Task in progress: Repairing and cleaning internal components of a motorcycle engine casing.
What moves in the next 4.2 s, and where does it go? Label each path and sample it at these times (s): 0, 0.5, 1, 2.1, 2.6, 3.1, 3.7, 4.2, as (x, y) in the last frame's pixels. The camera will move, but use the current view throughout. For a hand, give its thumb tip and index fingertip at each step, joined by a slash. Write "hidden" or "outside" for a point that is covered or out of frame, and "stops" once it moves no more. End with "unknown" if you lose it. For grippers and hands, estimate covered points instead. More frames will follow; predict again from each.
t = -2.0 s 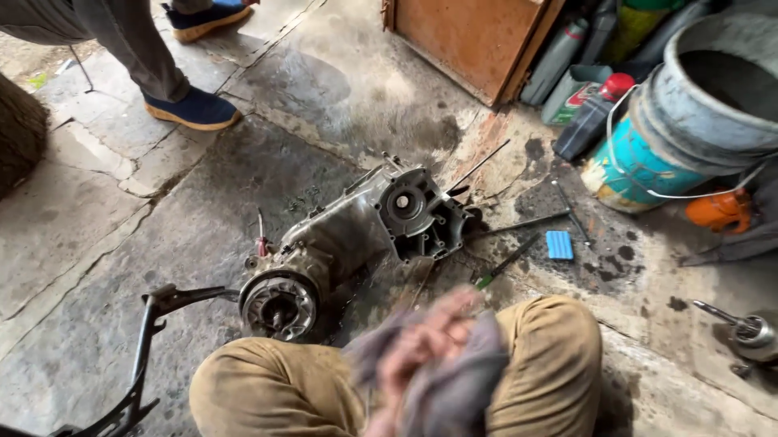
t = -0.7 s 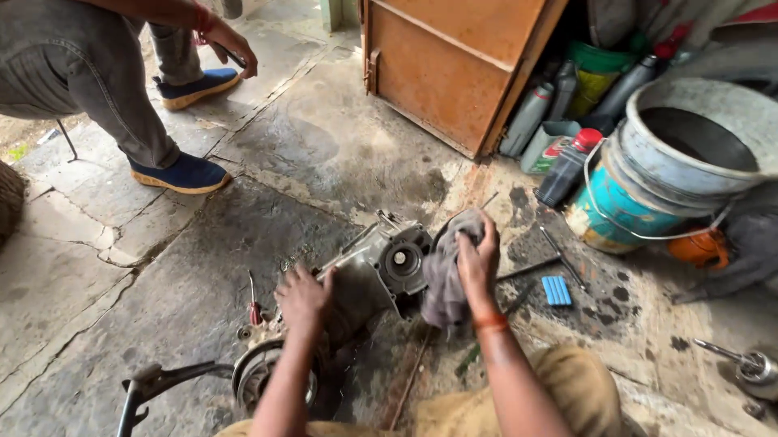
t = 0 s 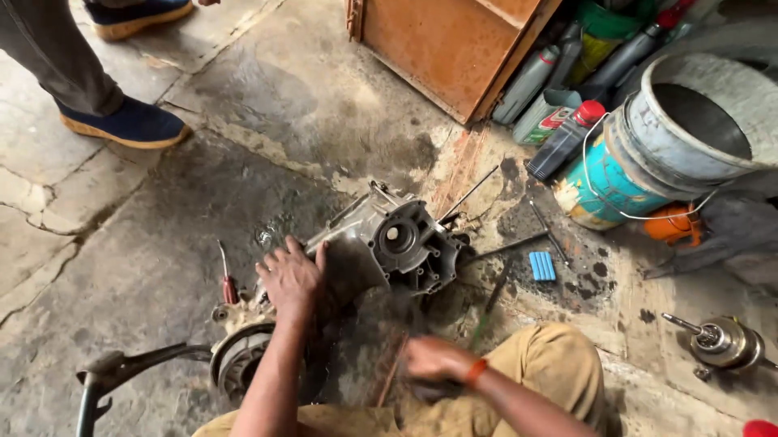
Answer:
grey cleaning rag: (387, 340) (402, 238) (417, 265) (387, 258) (378, 247) (507, 294) (443, 257) (417, 263)
left hand: (324, 247)/(285, 241) (323, 250)/(288, 251) (324, 253)/(289, 256) (334, 251)/(294, 254) (333, 253)/(295, 259) (333, 255)/(294, 255) (333, 258)/(294, 254) (330, 257)/(289, 251)
right hand: (404, 369)/(402, 354) (382, 265)/(388, 250) (431, 244)/(425, 241) (404, 237)/(407, 239) (382, 258)/(382, 246) (481, 288)/(497, 274) (411, 265)/(414, 261) (408, 266)/(410, 265)

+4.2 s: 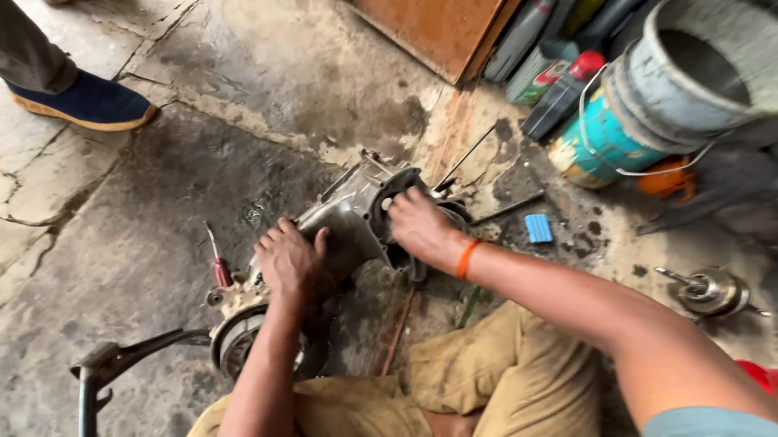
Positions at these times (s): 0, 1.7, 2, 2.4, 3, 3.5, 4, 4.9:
grey cleaning rag: (419, 225) (410, 218) (410, 225) (496, 206) (457, 221) (466, 198) (386, 236) (415, 230)
black curved chain guide: (444, 186) (444, 186) (444, 186) (444, 186) (434, 162) (405, 127) (420, 120) (425, 125)
left hand: (328, 227)/(285, 224) (325, 222)/(286, 227) (326, 225)/(286, 230) (327, 222)/(284, 226) (430, 138)/(408, 145) (411, 148)/(398, 153) (427, 130)/(407, 134) (433, 128)/(416, 133)
right hand: (411, 228)/(412, 227) (400, 186)/(380, 198) (430, 205)/(421, 199) (535, 156)/(509, 160) (445, 184)/(435, 183) (460, 156)/(455, 174) (399, 186)/(405, 190) (420, 182)/(413, 177)

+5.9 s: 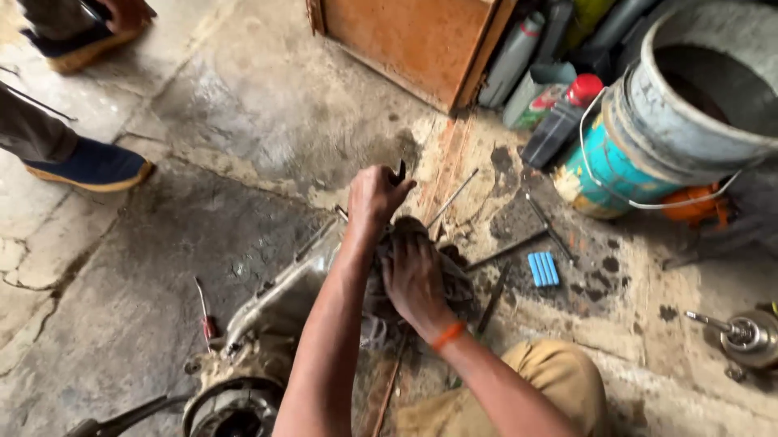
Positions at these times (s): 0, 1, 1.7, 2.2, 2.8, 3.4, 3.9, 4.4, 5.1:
grey cleaning rag: (413, 285) (413, 228) (402, 239) (416, 302) (405, 282) (434, 294) (372, 407) (315, 402) outside
green and black hacksaw blade: (489, 310) (489, 310) (489, 310) (489, 310) (489, 310) (489, 310) (489, 310) (477, 332) (472, 342)
black curved chain guide: (400, 174) (393, 174) (393, 176) (392, 174) (413, 203) (432, 229) stops
left hand: (412, 189)/(392, 188) (403, 183)/(388, 186) (403, 178)/(387, 184) (400, 176)/(384, 184) (404, 174)/(384, 185) (361, 377)/(346, 364) (355, 380)/(364, 371) (300, 356)/(306, 369) (287, 436)/(280, 423)
right hand: (390, 271)/(402, 260) (445, 190)/(443, 202) (423, 194)/(427, 211) (458, 301)/(439, 282) (431, 297)/(412, 264) (422, 319)/(445, 280) (370, 387)/(355, 367) (473, 298)/(483, 300) unknown

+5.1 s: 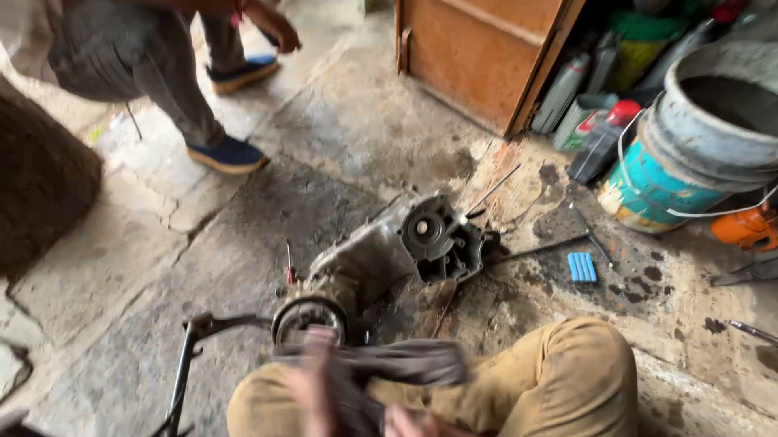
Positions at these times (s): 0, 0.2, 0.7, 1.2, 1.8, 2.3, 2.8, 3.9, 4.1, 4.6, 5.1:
grey cleaning rag: (365, 376) (224, 404) (317, 386) (374, 217) (387, 221) (385, 234) (382, 239) (370, 217) (378, 210) (368, 247) (366, 250)
green and black hacksaw blade: (496, 294) (493, 287) (485, 267) (446, 230) (439, 226) (437, 226) (437, 226) (434, 226) (433, 225) (439, 231) (438, 233)
left hand: (336, 352)/(331, 346) (206, 414)/(207, 404) (296, 357)/(301, 339) (406, 202)/(384, 181) (389, 217)/(384, 208) (390, 203)/(391, 191) (384, 213)/(394, 195) (402, 180)/(401, 186) (398, 186)/(391, 188) (395, 292)/(386, 277) (375, 258)/(377, 224)

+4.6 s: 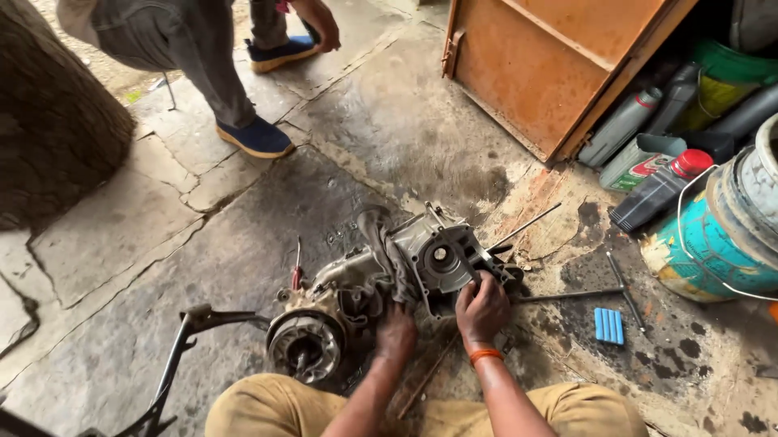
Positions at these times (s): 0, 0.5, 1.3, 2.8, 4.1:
grey cleaning rag: (389, 261) (386, 269) (395, 324) (362, 299) (354, 320)
green and black hacksaw blade: (466, 263) (464, 265) (462, 268) (461, 268) (457, 277)
left hand: (410, 314)/(403, 295) (394, 279)/(400, 243) (389, 281)/(374, 280) (367, 299)/(326, 287) (392, 335)/(376, 303)

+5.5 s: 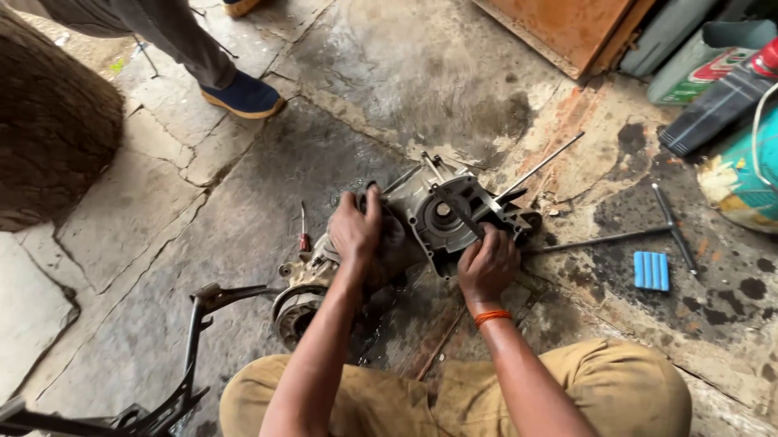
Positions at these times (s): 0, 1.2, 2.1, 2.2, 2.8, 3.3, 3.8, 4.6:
grey cleaning rag: (379, 237) (231, 225) (379, 206) (382, 209) (418, 161) (419, 189) (396, 201) (358, 250)
left hand: (376, 194)/(361, 207) (214, 173)/(227, 185) (362, 235)/(368, 206) (370, 219)/(365, 203) (457, 165)/(439, 161) (441, 174)/(434, 172) (397, 192)/(397, 171) (343, 268)/(349, 264)
right hand: (480, 238)/(482, 228) (472, 245)/(476, 234) (476, 241)/(479, 229) (474, 240)/(478, 227) (473, 239)/(477, 227) (462, 236)/(472, 224) (469, 226)/(475, 227) (375, 308)/(379, 298)

